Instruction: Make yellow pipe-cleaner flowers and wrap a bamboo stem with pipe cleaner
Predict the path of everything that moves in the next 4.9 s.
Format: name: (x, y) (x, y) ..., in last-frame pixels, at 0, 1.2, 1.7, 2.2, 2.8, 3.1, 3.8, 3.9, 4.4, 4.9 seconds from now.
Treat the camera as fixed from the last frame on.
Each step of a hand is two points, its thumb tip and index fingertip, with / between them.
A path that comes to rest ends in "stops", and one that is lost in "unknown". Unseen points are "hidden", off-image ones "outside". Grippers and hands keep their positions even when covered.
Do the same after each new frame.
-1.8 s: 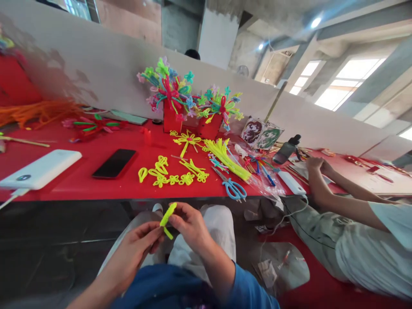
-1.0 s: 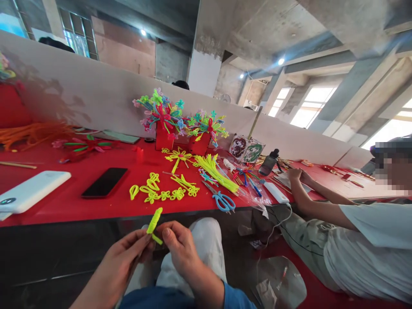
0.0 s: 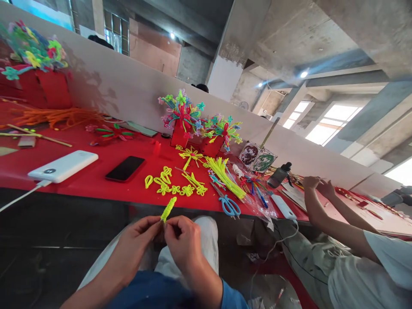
bamboo stem wrapped in yellow pipe cleaner: (165, 215) (163, 219) (161, 225) (159, 226) (160, 246) (161, 248) (166, 235) (165, 234) (166, 237) (165, 247)
left hand: (167, 222)/(164, 222) (166, 231)/(166, 221) (166, 235)/(166, 227) (159, 227)/(161, 233) (162, 240)/(159, 247) (165, 238)/(157, 250) (167, 244)/(165, 242) (167, 242)/(166, 242) (170, 245)/(166, 253) (169, 258)/(164, 262)
right hand: (168, 226)/(161, 229) (171, 234)/(157, 226) (170, 239)/(153, 239) (163, 242)/(153, 237) (161, 247)/(164, 248) (160, 249)/(164, 249) (167, 238)/(166, 236) (166, 238)/(165, 238) (165, 242)/(159, 243) (166, 252)/(161, 255)

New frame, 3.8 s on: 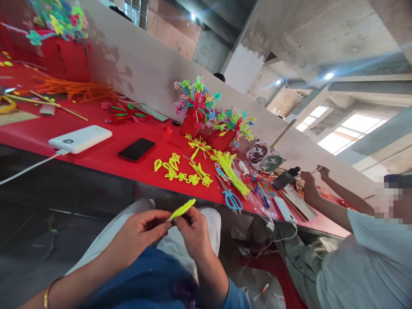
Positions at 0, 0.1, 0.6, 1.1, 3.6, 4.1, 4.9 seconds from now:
bamboo stem wrapped in yellow pipe cleaner: (173, 216) (173, 215) (174, 219) (171, 227) hidden hidden (171, 194)
long yellow pipe cleaner: hidden hidden hidden hidden (227, 148) (257, 133) (193, 224)
left hand: (174, 225)/(172, 223) (175, 223)/(173, 223) (178, 226)/(172, 233) (175, 238)/(170, 241) unknown
right hand: (174, 220)/(173, 218) (173, 220)/(172, 219) (172, 223)/(167, 223) (172, 232)/(168, 234) (227, 150)/(229, 151) (264, 125)/(264, 119) (184, 197)/(179, 194)

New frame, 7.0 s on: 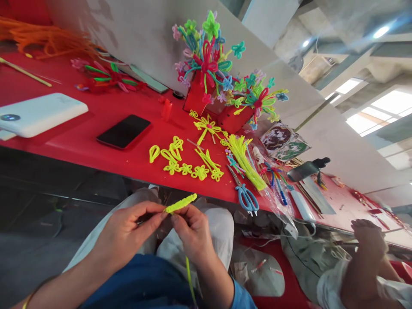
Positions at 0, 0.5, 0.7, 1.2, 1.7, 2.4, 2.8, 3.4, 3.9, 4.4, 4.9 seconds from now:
bamboo stem wrapped in yellow pipe cleaner: (171, 209) (171, 205) (171, 207) (170, 206) (175, 239) (168, 217) (168, 212) (170, 211) (170, 210) (175, 214) (174, 237)
long yellow pipe cleaner: (188, 264) (187, 271) (184, 267) (193, 259) (248, 223) (224, 256) (218, 257) (215, 256) (214, 256) (218, 243) (171, 237)
left hand: (164, 213)/(168, 214) (165, 211)/(168, 208) (161, 216)/(166, 210) (163, 211)/(167, 210) (168, 237)/(166, 247) (164, 223)/(167, 221) (166, 217)/(166, 219) (170, 216)/(166, 222) (167, 216)/(168, 215) (164, 221)/(168, 221) (166, 239)/(168, 243)
right hand: (171, 216)/(168, 217) (166, 218)/(166, 217) (166, 219)/(166, 218) (166, 223)/(163, 219) (173, 231)/(174, 234) (162, 225)/(165, 228) (166, 220)/(164, 225) (167, 220)/(164, 223) (171, 217)/(165, 216) (171, 223)/(169, 226) (167, 234)/(175, 233)

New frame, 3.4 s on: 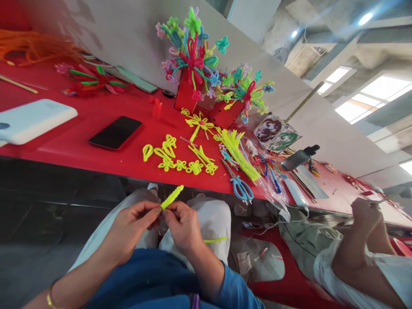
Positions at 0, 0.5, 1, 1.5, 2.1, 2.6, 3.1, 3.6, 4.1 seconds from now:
bamboo stem wrapped in yellow pipe cleaner: (165, 204) (166, 203) (171, 208) (170, 227) (167, 209) (171, 207) (169, 202) (173, 232) (170, 214)
long yellow pipe cleaner: (210, 241) (210, 242) (213, 230) (167, 227) (190, 263) (172, 209) (166, 210) (171, 232) (190, 254)
left hand: (165, 208)/(162, 215) (162, 209)/(163, 208) (161, 214)/(165, 215) (163, 229)/(165, 233) (166, 214)/(165, 219) (168, 212)/(170, 212) (159, 211)/(164, 208) (163, 233)/(167, 241) (163, 222)/(168, 219)
right hand: (163, 212)/(161, 216) (167, 210)/(162, 210) (167, 216)/(167, 219) (163, 224)/(171, 224) (167, 213)/(166, 216) (172, 210)/(169, 211) (169, 220)/(163, 218) (171, 223)/(171, 230) (168, 219)/(170, 220)

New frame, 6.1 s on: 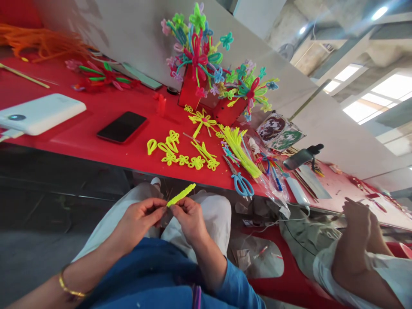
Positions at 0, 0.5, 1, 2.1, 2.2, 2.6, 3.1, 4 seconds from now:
bamboo stem wrapped in yellow pipe cleaner: (173, 202) (173, 196) (171, 214) (176, 202) (176, 201) (175, 205) (178, 222) (176, 200)
long yellow pipe cleaner: (171, 203) (173, 202) (172, 214) (174, 204) (173, 203) (168, 211) (173, 221) (173, 203)
right hand: (170, 207)/(171, 209) (172, 206)/(169, 207) (176, 212)/(173, 215) (171, 207)/(174, 216) (171, 207)/(171, 216) (169, 217)/(168, 220) (172, 219)/(175, 220) (172, 207)/(170, 211)

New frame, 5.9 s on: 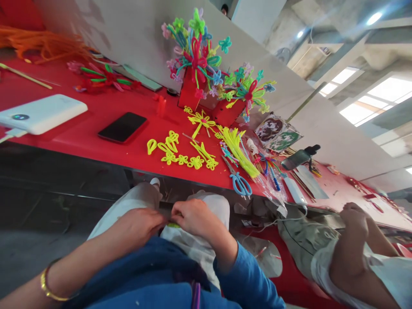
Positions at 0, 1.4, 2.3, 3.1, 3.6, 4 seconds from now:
bamboo stem wrapped in yellow pipe cleaner: (173, 225) (172, 231) (174, 199) (181, 225) (170, 195) (169, 220)
long yellow pipe cleaner: (171, 224) (168, 230) (168, 205) (171, 224) (163, 206) (167, 220)
left hand: (159, 224)/(163, 233) (159, 232)/(158, 242) (164, 212)/(171, 209) (163, 227)/(169, 231) (162, 206)/(164, 207) unknown
right hand: (173, 217)/(172, 219) (167, 224)/(168, 227) (169, 210)/(167, 212) (171, 221)/(172, 226) (165, 214)/(159, 216) (170, 213)/(170, 216)

